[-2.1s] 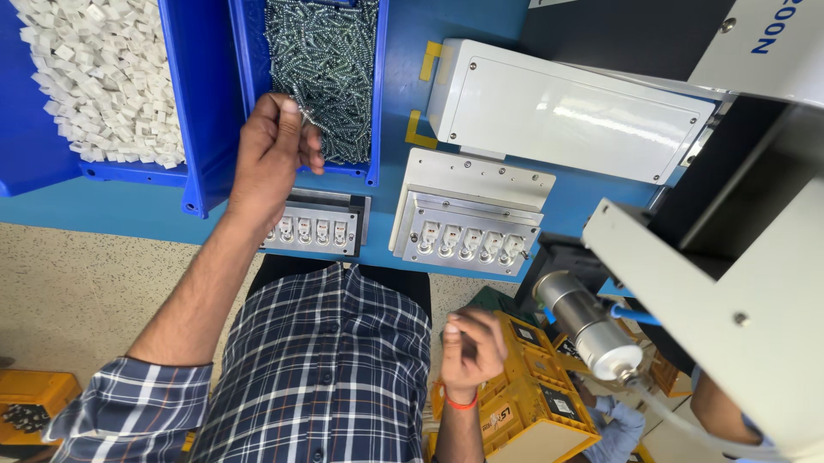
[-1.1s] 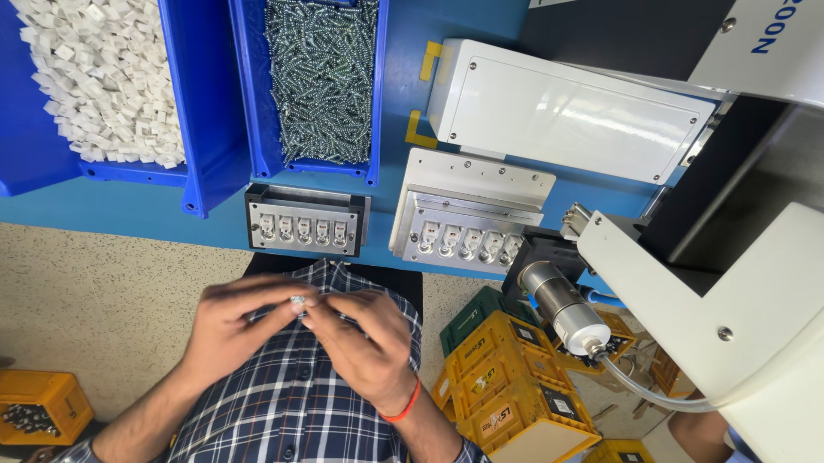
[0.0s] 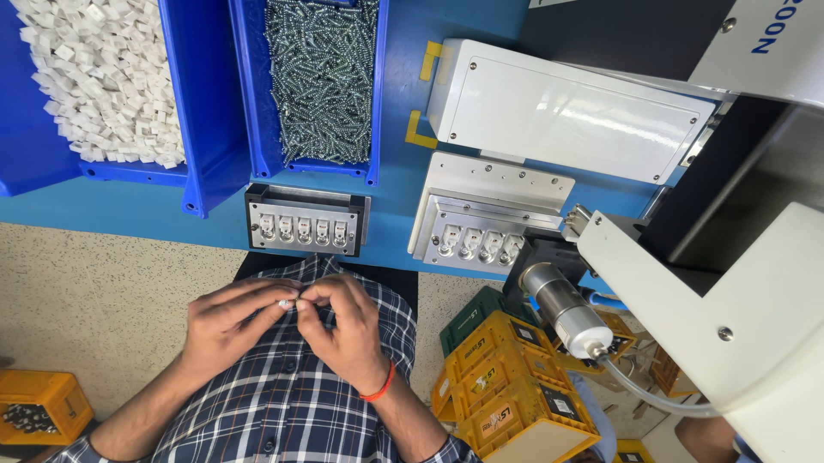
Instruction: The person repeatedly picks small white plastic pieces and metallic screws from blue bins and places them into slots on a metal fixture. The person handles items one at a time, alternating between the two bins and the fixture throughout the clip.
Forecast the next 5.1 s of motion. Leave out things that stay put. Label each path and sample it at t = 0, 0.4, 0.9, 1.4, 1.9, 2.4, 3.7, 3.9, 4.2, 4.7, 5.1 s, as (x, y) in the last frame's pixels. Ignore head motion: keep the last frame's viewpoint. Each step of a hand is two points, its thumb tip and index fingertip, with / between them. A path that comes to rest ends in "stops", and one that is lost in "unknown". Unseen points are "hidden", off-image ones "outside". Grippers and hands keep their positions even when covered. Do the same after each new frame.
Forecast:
bunch of metal screws: (286, 304) (281, 283) (290, 269) (253, 271) (272, 283) (277, 294) (249, 266) (251, 269) (263, 283) (274, 275) (247, 269)
left hand: (287, 308)/(290, 291) (284, 291)/(290, 277) (288, 281)/(295, 266) (256, 279)/(257, 267) (270, 288)/(269, 276) (277, 295)/(277, 282) (250, 277)/(251, 260) (250, 280)/(252, 265) (259, 290)/(264, 278) (264, 284)/(272, 280) (252, 268)/(264, 268)
right hand: (299, 302)/(309, 295) (299, 294)/(306, 285) (304, 291)/(309, 279) (341, 246)/(344, 237) (280, 299)/(286, 284) (280, 300)/(287, 288) (323, 245)/(325, 237) (320, 238)/(323, 231) (281, 286)/(271, 272) (284, 277)/(287, 268) (303, 245)/(305, 235)

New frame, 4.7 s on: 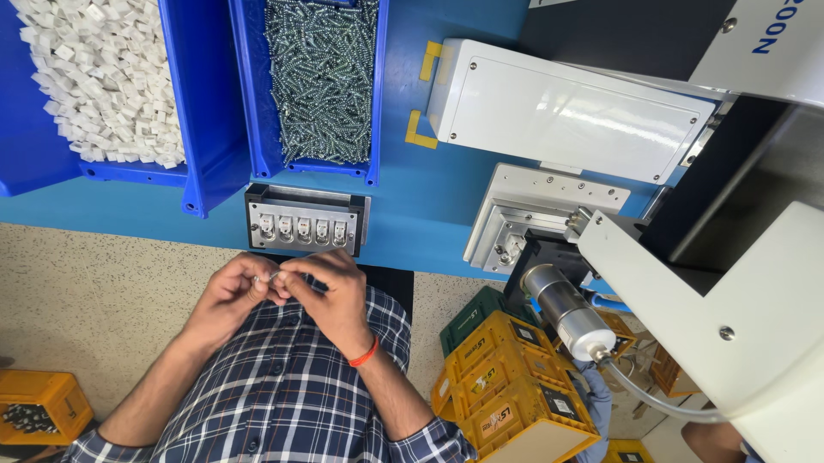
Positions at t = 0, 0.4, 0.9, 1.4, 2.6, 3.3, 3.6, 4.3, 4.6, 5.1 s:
bunch of metal screws: (274, 275) (247, 269) (265, 264) hidden hidden hidden hidden hidden hidden hidden
handful of white plastic pieces: hidden hidden hidden hidden hidden hidden hidden (110, 107) (88, 125) (182, 290)
left hand: (264, 284)/(272, 280) (252, 268)/(264, 268) (267, 266)/(275, 262) (224, 247)/(235, 241) (218, 248)/(227, 243) (181, 237)/(186, 230) (186, 166)/(158, 125) (89, 78)/(108, 82) (66, 90)/(101, 86) (163, 274)/(212, 234)
right hand: (284, 277)/(287, 267) (303, 245)/(305, 235) (276, 271)/(272, 262) (289, 240)/(287, 231) (281, 215)/(271, 202) (266, 232)/(268, 230) (264, 254)/(282, 233) (291, 289)/(312, 283) (274, 294)/(295, 280) (209, 342)/(219, 305)

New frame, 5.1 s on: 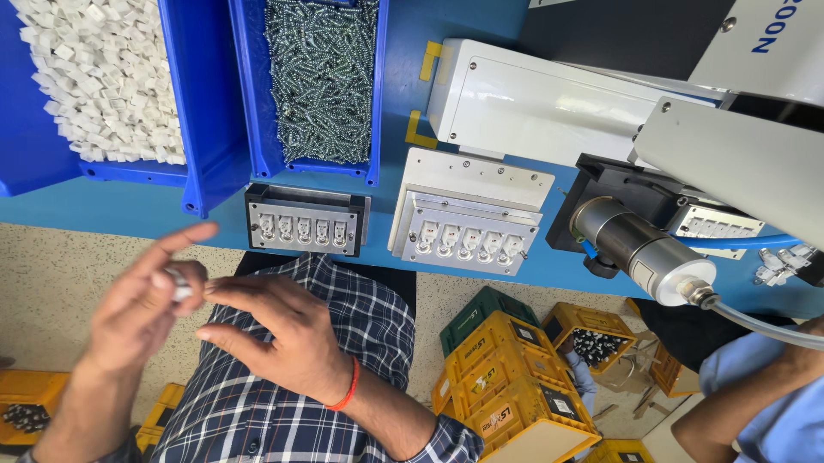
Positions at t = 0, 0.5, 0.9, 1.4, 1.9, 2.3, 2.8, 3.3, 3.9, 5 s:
handful of white plastic pieces: (179, 287) (212, 279) (236, 281) (237, 270) (248, 268) (242, 264) (255, 263) (282, 264) (260, 257) (250, 263)
left hand: (160, 271)/(209, 231) (199, 251)/(219, 264) (229, 260)/(244, 268) (234, 262)/(254, 262) (245, 259)/(262, 260) (246, 260)/(260, 258) (260, 261)/(271, 260) (282, 262)/(301, 252) (259, 256)/(278, 240) (258, 258)/(271, 249)
right hand: (206, 339)/(216, 302) (302, 268)/(301, 264) (336, 239)/(339, 231) (338, 237)/(338, 228) (340, 236)/(340, 229) (339, 235)/(340, 227) (331, 242)/(335, 227) (310, 256)/(309, 250) (324, 238)/(323, 226) (283, 258)/(280, 251)

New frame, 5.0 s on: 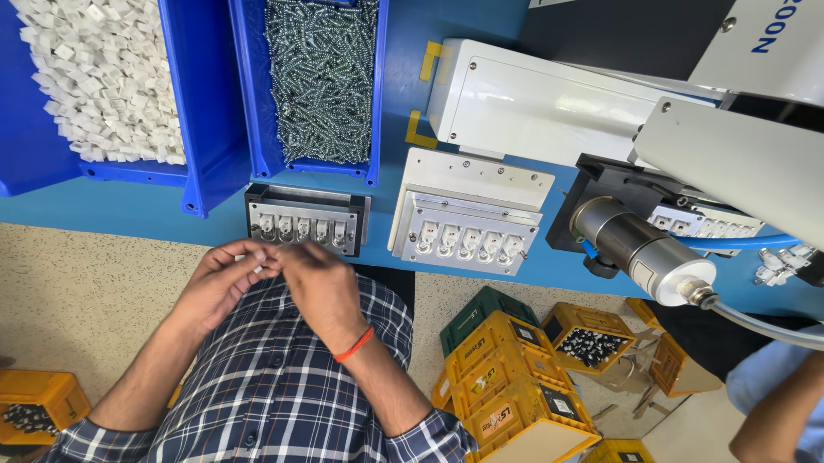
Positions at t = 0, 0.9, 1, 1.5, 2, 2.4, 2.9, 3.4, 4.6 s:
handful of white plastic pieces: (251, 264) (232, 264) (232, 264) (232, 263) (237, 263) (237, 265) (236, 268) (220, 258) (220, 262)
left hand: (259, 258)/(272, 250) (225, 244)/(242, 251) (225, 244)/(243, 251) (224, 242)/(242, 248) (228, 241)/(252, 245) (229, 252)/(254, 239) (228, 247)/(256, 245) (217, 245)/(238, 236) (205, 254)/(239, 228)
right hand: (284, 259)/(281, 252) (304, 234)/(302, 225) (302, 236)/(300, 225) (303, 232)/(302, 227) (301, 226)/(300, 223) (248, 268)/(238, 254) (267, 260)/(256, 242) (286, 233)/(283, 224) (248, 256)/(243, 241)

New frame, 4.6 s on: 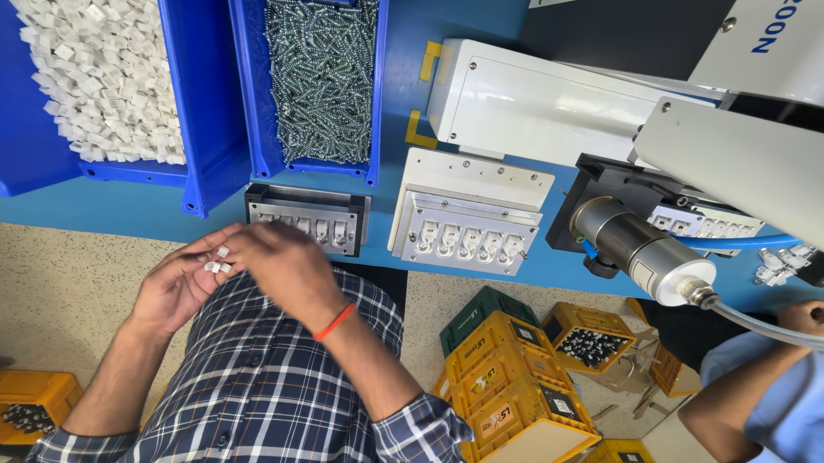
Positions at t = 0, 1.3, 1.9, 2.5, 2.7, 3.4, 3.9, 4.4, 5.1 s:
metal five-slot fixture plate: (309, 225) (309, 225) (309, 225) (309, 225) (309, 225) (309, 225) (301, 233) (494, 275) (715, 226)
metal five-slot fixture plate: (469, 242) (469, 242) (469, 242) (469, 242) (469, 242) (469, 242) (469, 242) (469, 242) (429, 292)
white plastic switch assemblies: hidden hidden (221, 238) (256, 239) (242, 250) (23, 225) hidden hidden hidden
left hand: (202, 255)/(237, 228) (213, 242)/(215, 227) (236, 257)/(234, 227) (255, 246)/(263, 231) (222, 236)/(245, 243) (57, 225)/(82, 233) (30, 219)/(52, 223) (354, 287)/(343, 274) (377, 287)/(399, 256)
right hand: (246, 256)/(241, 241) (262, 227)/(262, 222) (294, 252)/(302, 229) (340, 245)/(337, 228) (338, 244)/(334, 224) (148, 253)/(120, 236) (306, 227)/(293, 194) (483, 282)/(499, 272) (639, 226)/(649, 210)

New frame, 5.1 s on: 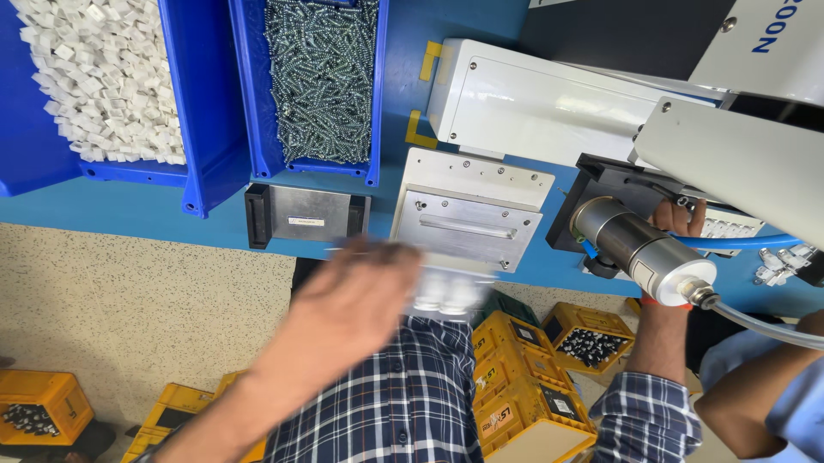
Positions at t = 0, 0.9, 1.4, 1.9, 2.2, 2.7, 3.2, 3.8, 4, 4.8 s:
metal five-slot fixture plate: (427, 288) (308, 231) (318, 230) stops
bunch of metal screws: hidden hidden hidden hidden hidden hidden (305, 127) (282, 266) (277, 269) (233, 262)
left hand: (376, 284)/(397, 253) (302, 251)/(305, 202) (329, 267)/(321, 237) (336, 209)/(332, 180) (345, 129)/(344, 96) (337, 129)/(340, 119) (293, 118)/(309, 111) (272, 261)/(290, 259) (266, 263)/(283, 261) (225, 262)/(233, 257)
right hand: (639, 224)/(649, 208) (456, 272)/(460, 209) (569, 215)/(617, 189) (630, 160)/(686, 137) (610, 241)/(638, 231) (532, 299)/(544, 290) (470, 322)/(474, 311) (290, 287)/(298, 276) (281, 292)/(289, 283) (341, 248)/(343, 239)

